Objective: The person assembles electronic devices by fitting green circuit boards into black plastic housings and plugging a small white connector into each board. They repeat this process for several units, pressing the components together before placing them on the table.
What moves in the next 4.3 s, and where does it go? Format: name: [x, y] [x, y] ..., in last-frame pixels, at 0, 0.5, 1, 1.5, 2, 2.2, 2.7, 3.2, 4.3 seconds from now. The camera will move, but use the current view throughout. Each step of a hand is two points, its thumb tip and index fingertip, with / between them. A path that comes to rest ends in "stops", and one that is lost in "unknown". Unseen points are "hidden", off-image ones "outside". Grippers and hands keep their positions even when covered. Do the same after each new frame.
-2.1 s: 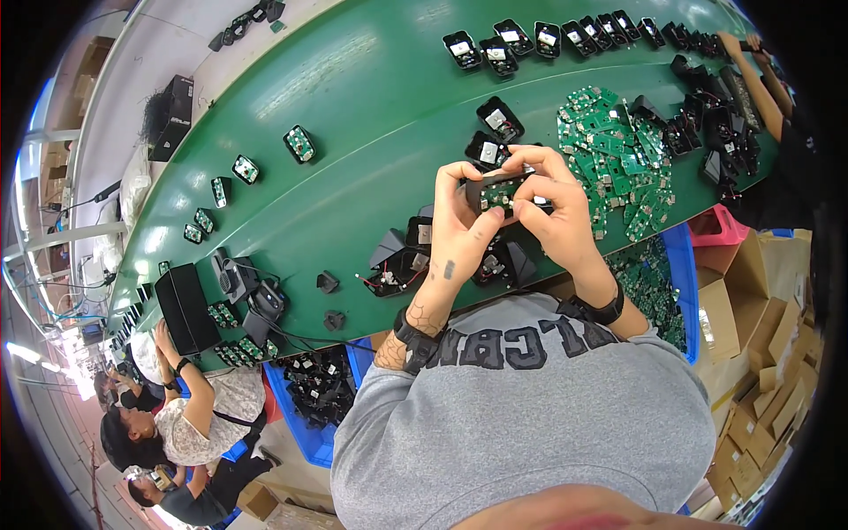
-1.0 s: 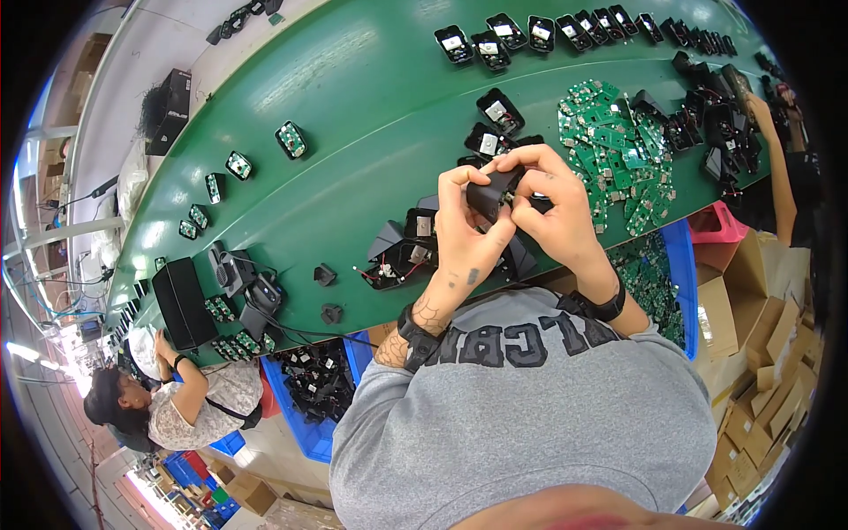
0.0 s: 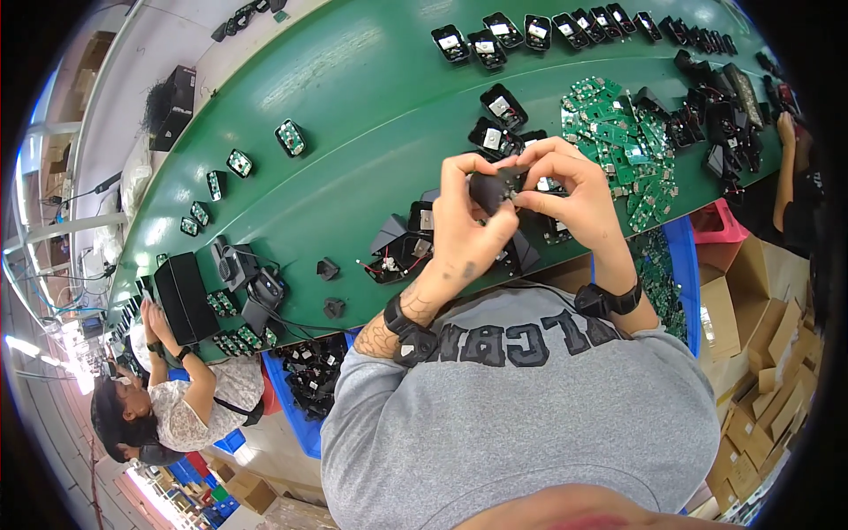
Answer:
black housing with circuit board: [494, 189] [501, 190] [494, 164] [387, 81] [368, 91] stops
black plastic housing: [449, 44] [449, 44] [449, 44] [449, 44] [449, 44] [465, 42] [511, 142] [500, 183] [515, 189]
green circuit board: hidden hidden hidden hidden hidden [625, 133] [583, 183] [533, 203] [514, 192]
left hand: [507, 202]/[485, 167] [490, 194]/[491, 164] [506, 176]/[481, 147] [360, 92]/[340, 68] [401, 52]/[390, 43] [425, 53]/[409, 42] [455, 140]/[468, 115] [496, 185]/[492, 146] [540, 222]/[513, 141]
right hand: [523, 203]/[531, 193] [527, 204]/[527, 197] [519, 182]/[518, 170] [599, 145]/[603, 120] [615, 130]/[618, 121] [635, 130]/[632, 126] [595, 173]/[593, 152] [550, 193]/[543, 171] [530, 176]/[524, 153]

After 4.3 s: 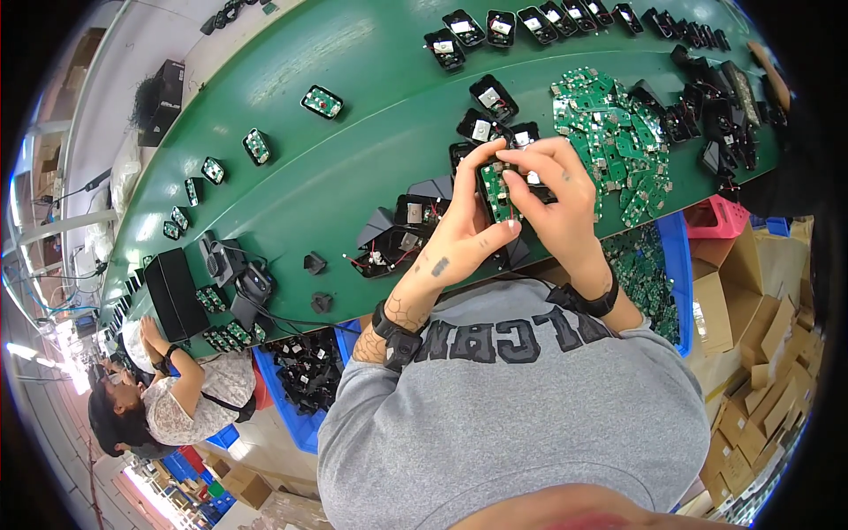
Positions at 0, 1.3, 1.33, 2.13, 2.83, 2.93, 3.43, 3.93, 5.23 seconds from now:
black plastic housing: [494, 193] [499, 179] [499, 179] [497, 191] [479, 178] [478, 179] [489, 189] stops
green circuit board: [497, 192] [498, 181] [498, 181] [496, 190] [487, 181] [487, 181] [485, 181] [483, 180] [487, 186]
left hand: [523, 225]/[496, 138] [500, 205]/[482, 135] [500, 205]/[481, 136] [493, 201]/[484, 163] [486, 196]/[477, 157] [486, 198]/[479, 158] [499, 208]/[496, 169] [478, 194]/[484, 166] [474, 189]/[489, 184]
right hand: [515, 174]/[508, 152] [499, 180]/[491, 143] [499, 181]/[491, 143] [522, 178]/[513, 182] [506, 199]/[510, 200] [507, 200]/[510, 201] [514, 207]/[515, 202] [505, 200]/[509, 186] [519, 208]/[512, 200]

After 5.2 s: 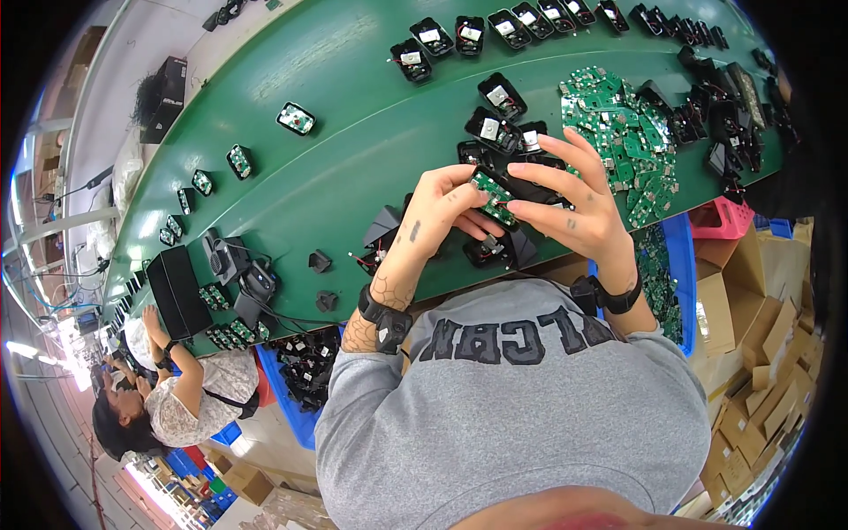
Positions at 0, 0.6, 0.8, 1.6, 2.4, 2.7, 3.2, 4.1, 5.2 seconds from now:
black plastic housing: [497, 197] [491, 174] [485, 160] [354, 91] [321, 101] stops
black plastic housing: [411, 61] [411, 61] [411, 61] [411, 61] [436, 91] [499, 152] [495, 153] [498, 152] [525, 176]
green circuit board: [496, 197] [495, 176] [489, 159] [354, 91] [321, 101] stops
green circuit board: hidden hidden hidden hidden [582, 104] [546, 160] [503, 185] [512, 197] [509, 173]
left hand: [482, 194]/[498, 189] [490, 189]/[476, 149] [480, 173]/[462, 133] [340, 92]/[326, 73] [427, 97]/[427, 76] [498, 161]/[495, 128] [500, 162]/[492, 126] [503, 166]/[489, 127] [504, 185]/[496, 128]
right hand: [529, 214]/[521, 207] [504, 180]/[507, 172] [498, 182]/[493, 169] [584, 110]/[599, 88] [589, 125]/[587, 86] [566, 207]/[563, 159] [518, 223]/[525, 187] [526, 231]/[531, 199] [529, 203]/[526, 178]

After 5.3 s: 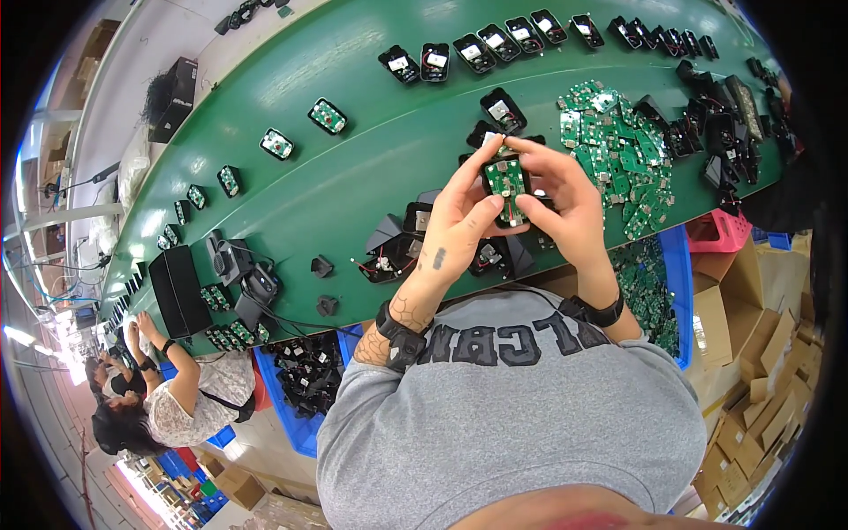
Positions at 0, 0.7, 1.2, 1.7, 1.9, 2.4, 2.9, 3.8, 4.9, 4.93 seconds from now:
black plastic housing: [505, 191] [502, 190] [495, 170] [504, 178] [506, 183] [491, 175] [491, 178] [496, 185] stops
green circuit board: [505, 188] [501, 185] [493, 168] [502, 176] [505, 183] stops
left hand: [500, 200]/[493, 141] [495, 204]/[490, 141] [501, 185]/[482, 129] [509, 194]/[484, 143] [501, 192]/[482, 155] [496, 190]/[471, 157] [503, 194]/[478, 160] stops
right hand: [523, 203]/[520, 170] [511, 194]/[501, 153] [521, 188]/[517, 172] [537, 176]/[533, 176] [531, 179]/[531, 179] [521, 191]/[526, 188] stops

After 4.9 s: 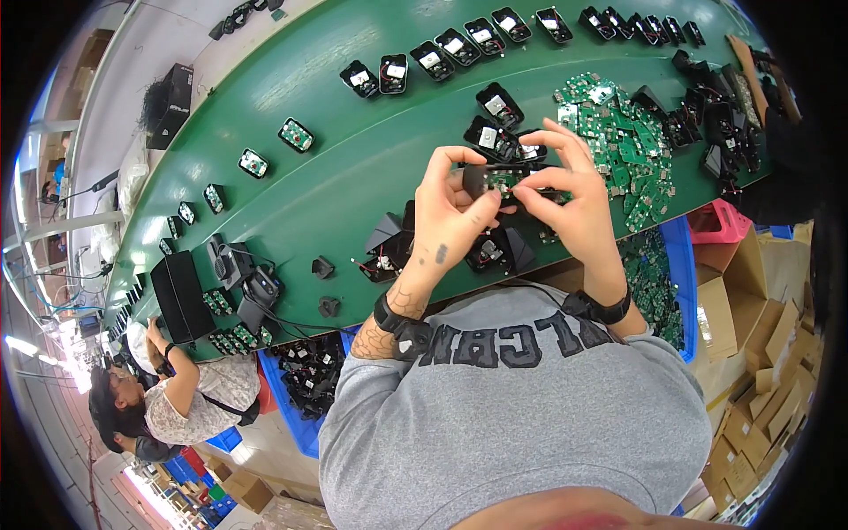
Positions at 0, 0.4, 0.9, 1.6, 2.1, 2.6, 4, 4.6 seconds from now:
black plastic housing: [494, 183] [493, 169] [455, 163] [332, 115] hidden hidden [289, 138] [289, 138]
black plastic housing: [359, 79] [359, 79] [359, 79] [359, 79] [359, 77] [328, 74] [471, 176] [477, 181]
green circuit board: [501, 183] [500, 169] [454, 162] [333, 114] hidden hidden [289, 138] [289, 138]
green circuit board: hidden hidden hidden hidden [581, 115] [578, 136] [516, 175] [496, 182]
left hand: [495, 192]/[481, 163] [496, 183]/[471, 154] [433, 162]/[428, 135] [320, 99]/[308, 95] [352, 77]/[345, 65] [323, 96]/[325, 78] [482, 186]/[470, 148] [480, 182]/[476, 143]
right hand: [525, 193]/[527, 187] [513, 179]/[513, 173] [529, 187]/[515, 170] [571, 146]/[577, 125] [579, 136]/[589, 114] [573, 163]/[587, 134] [514, 217]/[533, 175] [510, 218]/[505, 174]

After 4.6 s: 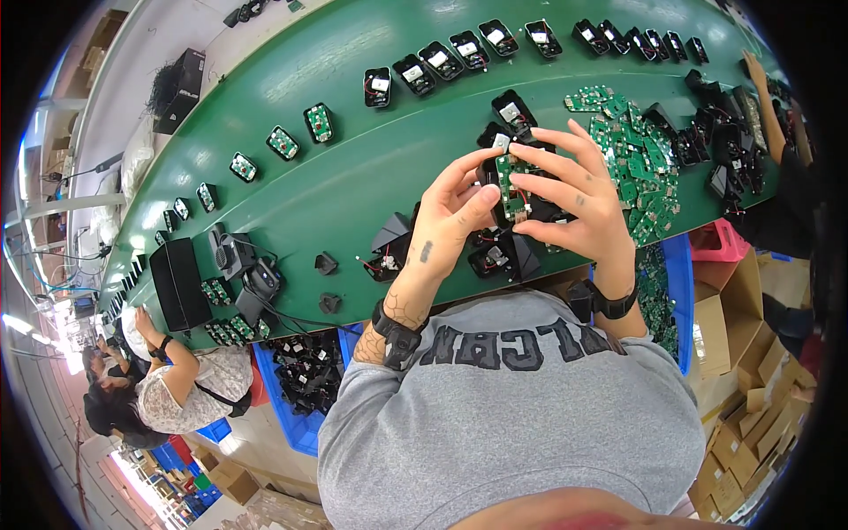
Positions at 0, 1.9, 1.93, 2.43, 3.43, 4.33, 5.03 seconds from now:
green circuit board: [511, 187] [507, 191] [507, 189] [506, 186] [491, 183] hidden [491, 191]
left hand: [496, 186]/[493, 148] [502, 198]/[499, 146] [502, 200]/[499, 147] [503, 203]/[502, 153] [495, 193]/[474, 156] [505, 199]/[491, 164] [487, 199]/[481, 172]
right hand: [522, 224]/[521, 180] [528, 223]/[519, 190] [527, 222]/[518, 188] [515, 191]/[506, 157] [533, 194]/[519, 204] [527, 199]/[521, 194] [514, 208]/[523, 191]

